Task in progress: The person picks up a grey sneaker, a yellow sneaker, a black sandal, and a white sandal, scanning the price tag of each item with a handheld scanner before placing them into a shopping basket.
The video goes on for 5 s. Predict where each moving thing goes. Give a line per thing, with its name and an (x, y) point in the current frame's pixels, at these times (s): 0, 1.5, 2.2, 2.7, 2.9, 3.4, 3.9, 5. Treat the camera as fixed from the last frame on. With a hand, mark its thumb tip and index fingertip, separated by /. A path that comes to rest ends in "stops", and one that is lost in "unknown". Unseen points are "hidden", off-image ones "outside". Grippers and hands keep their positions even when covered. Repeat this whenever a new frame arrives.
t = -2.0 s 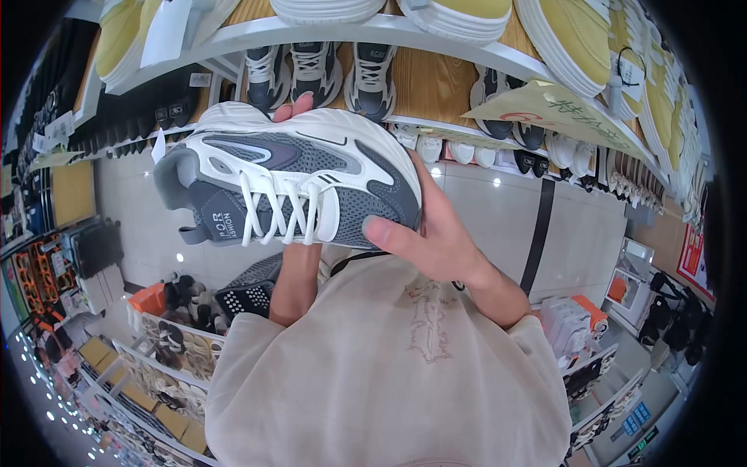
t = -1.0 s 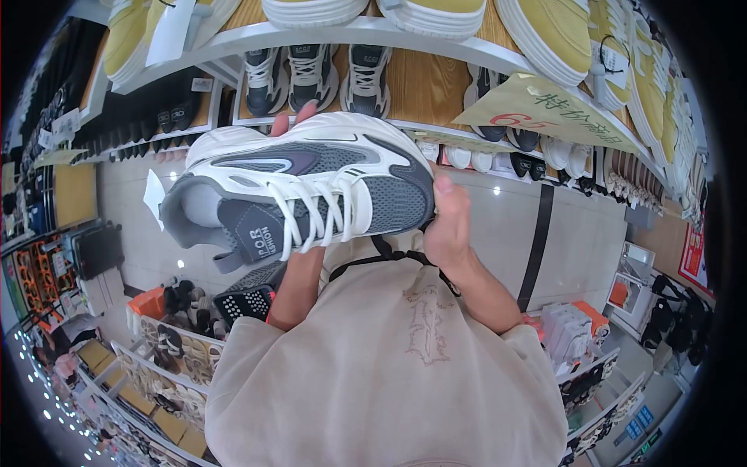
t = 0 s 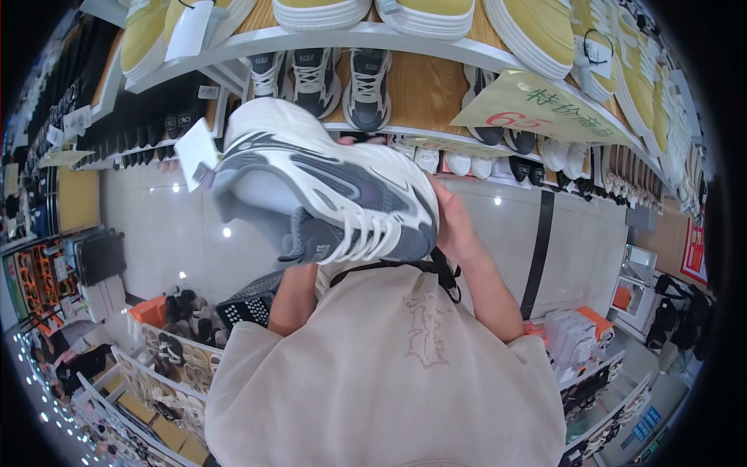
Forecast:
grey and white sneaker: (327, 189) (383, 183) (389, 188) (416, 183) (424, 184) (423, 189) (421, 188) (397, 172)
left hand: (322, 210)/(322, 192) (386, 195)/(353, 157) (392, 209)/(355, 152) (423, 217)/(375, 149) (429, 216)/(378, 150) unknown
right hand: (454, 192)/(409, 168) (428, 222)/(430, 161) (421, 201)/(427, 161) (445, 182)/(451, 134) (457, 199)/(459, 136) (454, 201)/(458, 140) (444, 209)/(454, 143) (470, 162)/(423, 159)

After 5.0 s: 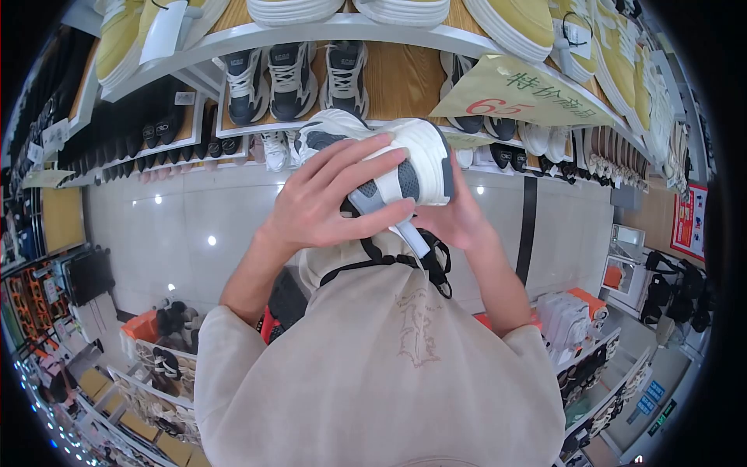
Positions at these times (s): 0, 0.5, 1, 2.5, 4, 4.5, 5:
grey and white sneaker: (379, 163) (382, 161) (401, 177) (340, 167) (433, 258) (458, 281) (485, 282)
black handheld barcode scanner: hidden hidden hidden hidden (494, 323) (505, 308) (503, 314)
left hand: (383, 202)/(415, 201) (381, 256)/(404, 211) (302, 140)/(312, 114) (258, 163)/(329, 109) (399, 243)/(427, 223) (454, 234)/(487, 257) (495, 236)/(508, 269)
right hand: (453, 149)/(404, 150) (453, 176)/(422, 157) (512, 217)/(451, 163) (437, 201)/(412, 189) (486, 297)/(482, 296) (511, 324)/(517, 297) (505, 333)/(523, 330)

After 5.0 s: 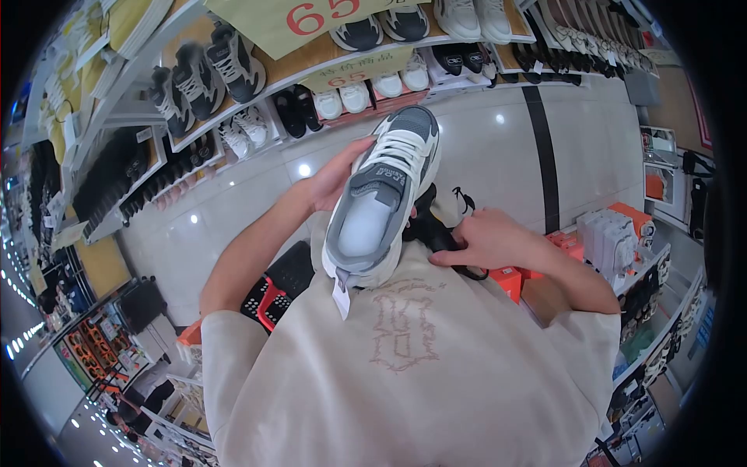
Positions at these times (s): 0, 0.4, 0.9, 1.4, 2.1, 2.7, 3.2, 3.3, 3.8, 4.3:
grey and white sneaker: (381, 196) (372, 199) (358, 194) (361, 190) (292, 185) (196, 213) (167, 237) (164, 240) (186, 242) (214, 254)
black handheld barcode scanner: (437, 233) (438, 230) (430, 229) (430, 234) (428, 194) (264, 202) (183, 262) (194, 223) (157, 250) (177, 241)
left hand: (371, 137)/(415, 173) (362, 146)/(415, 186) (363, 181)/(402, 186) (368, 174)/(400, 176) (242, 180)/(291, 158) (162, 229)/(179, 194) (143, 251)/(150, 222) (142, 254)/(149, 225) (156, 241)/(179, 220) (194, 244)/(211, 230)
right hand: (439, 260)/(481, 253) (452, 253)/(480, 241) (452, 260)/(477, 249) (458, 237)/(446, 218) (425, 225)/(422, 202) (251, 227)/(251, 204) (184, 262)/(171, 245) (196, 251)/(194, 228) (167, 278)/(160, 251) (183, 267)/(183, 249)

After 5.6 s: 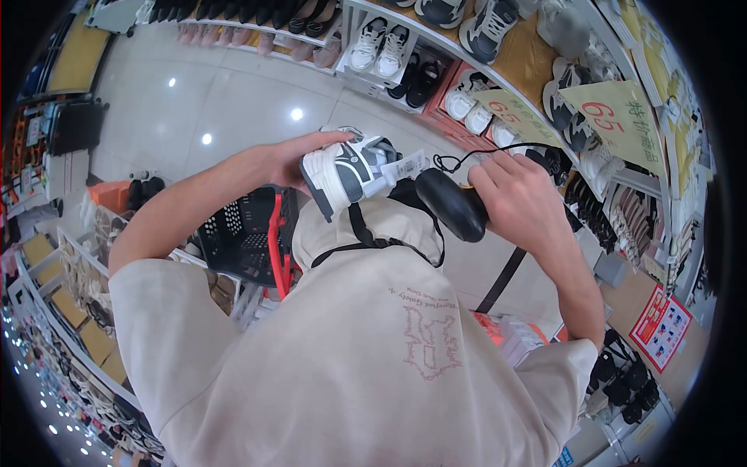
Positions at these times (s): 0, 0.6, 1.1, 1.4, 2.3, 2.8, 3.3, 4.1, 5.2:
grey and white sneaker: (348, 170) (350, 161) (460, 113) (494, 83) (509, 104) (535, 66) (527, 64) (528, 69) (514, 69)
grey and white sneaker: (489, 28) (489, 28) (489, 28) (489, 28) (489, 28) (489, 28) (489, 28) (484, 54) (468, 72)
black handheld barcode scanner: (452, 204) (469, 217) (531, 151) (542, 150) (558, 96) (541, 113) (532, 98) (532, 108) (517, 129)
left hand: (353, 138)/(360, 162) (348, 132)/(358, 155) (446, 101)/(456, 115) (486, 87)/(483, 87) (480, 101)/(462, 97) (529, 89)/(517, 83) (512, 68)/(504, 75) (516, 45)/(515, 28) (504, 44)/(486, 40)
right hand: (486, 193)/(488, 187) (505, 208)/(505, 196) (507, 154)/(512, 136) (524, 148)/(525, 143) (556, 111)/(558, 102) (533, 108)/(531, 104) (523, 89)/(518, 90) (521, 102)/(517, 105) (510, 133)/(519, 122)

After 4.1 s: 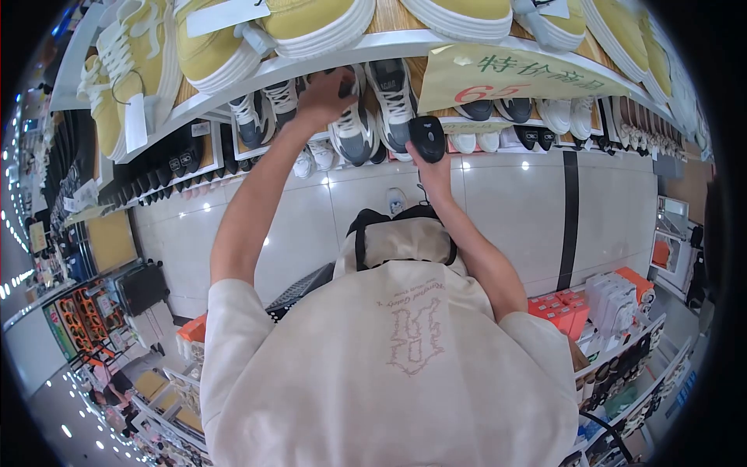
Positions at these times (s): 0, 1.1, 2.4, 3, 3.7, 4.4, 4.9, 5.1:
grey and white sneaker: (393, 103) (382, 116) (275, 382) (300, 328) (320, 303) stops
grey and white sneaker: (351, 123) (350, 155) (296, 376) (314, 317) (329, 291) stops
black handheld barcode scanner: (427, 139) (422, 177) (299, 357) (293, 358) (295, 348) (300, 343) (304, 335) (313, 319)
left hand: (356, 100)/(346, 79) (344, 115)/(335, 117) (289, 401)/(290, 391) (311, 335)/(318, 328) (329, 306)/(332, 300) (286, 354)/(289, 348) (293, 365)/(298, 365) (295, 356)/(301, 356)
right hand: (408, 147)/(412, 146) (415, 189)/(422, 167) (306, 360)/(297, 355) (297, 361)/(289, 351) (314, 355)/(305, 349) (306, 351)/(297, 341) (312, 344)/(301, 333) (323, 330)/(314, 319)

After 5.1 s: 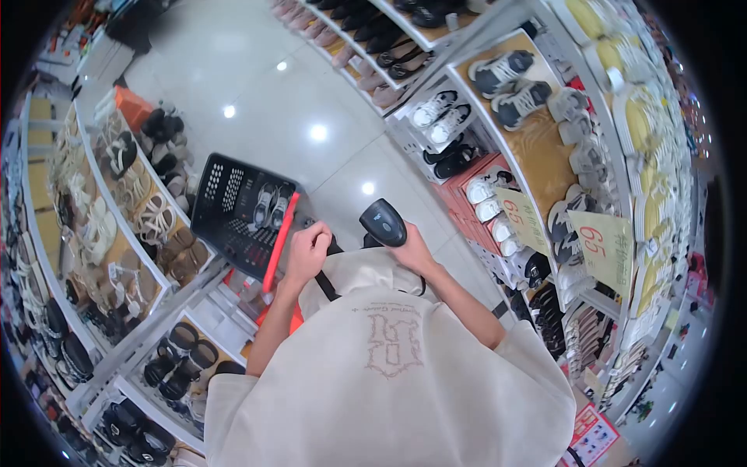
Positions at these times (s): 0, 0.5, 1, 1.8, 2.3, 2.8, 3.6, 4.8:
black handheld barcode scanner: (383, 223) (487, 247) (505, 260) (534, 222) (550, 228) (563, 238) (602, 247) (607, 257)
yellow sneaker with white sole: (627, 128) (627, 128) (627, 128) (626, 120) (624, 108) (551, 94) (565, 206) (544, 134)
left hand: (324, 235)/(325, 241) (452, 255)/(450, 249) (496, 236)/(495, 231) (657, 132)/(665, 97) (661, 126)/(658, 96) (577, 87)/(572, 61) (595, 241)/(610, 197) (587, 158)/(599, 165)
right hand: (382, 241)/(381, 223) (478, 257)/(482, 249) (494, 260)/(492, 259) (526, 222)/(530, 221) (543, 231)/(549, 225) (554, 237)/(563, 230) (595, 243)/(597, 216) (598, 247)/(611, 224)

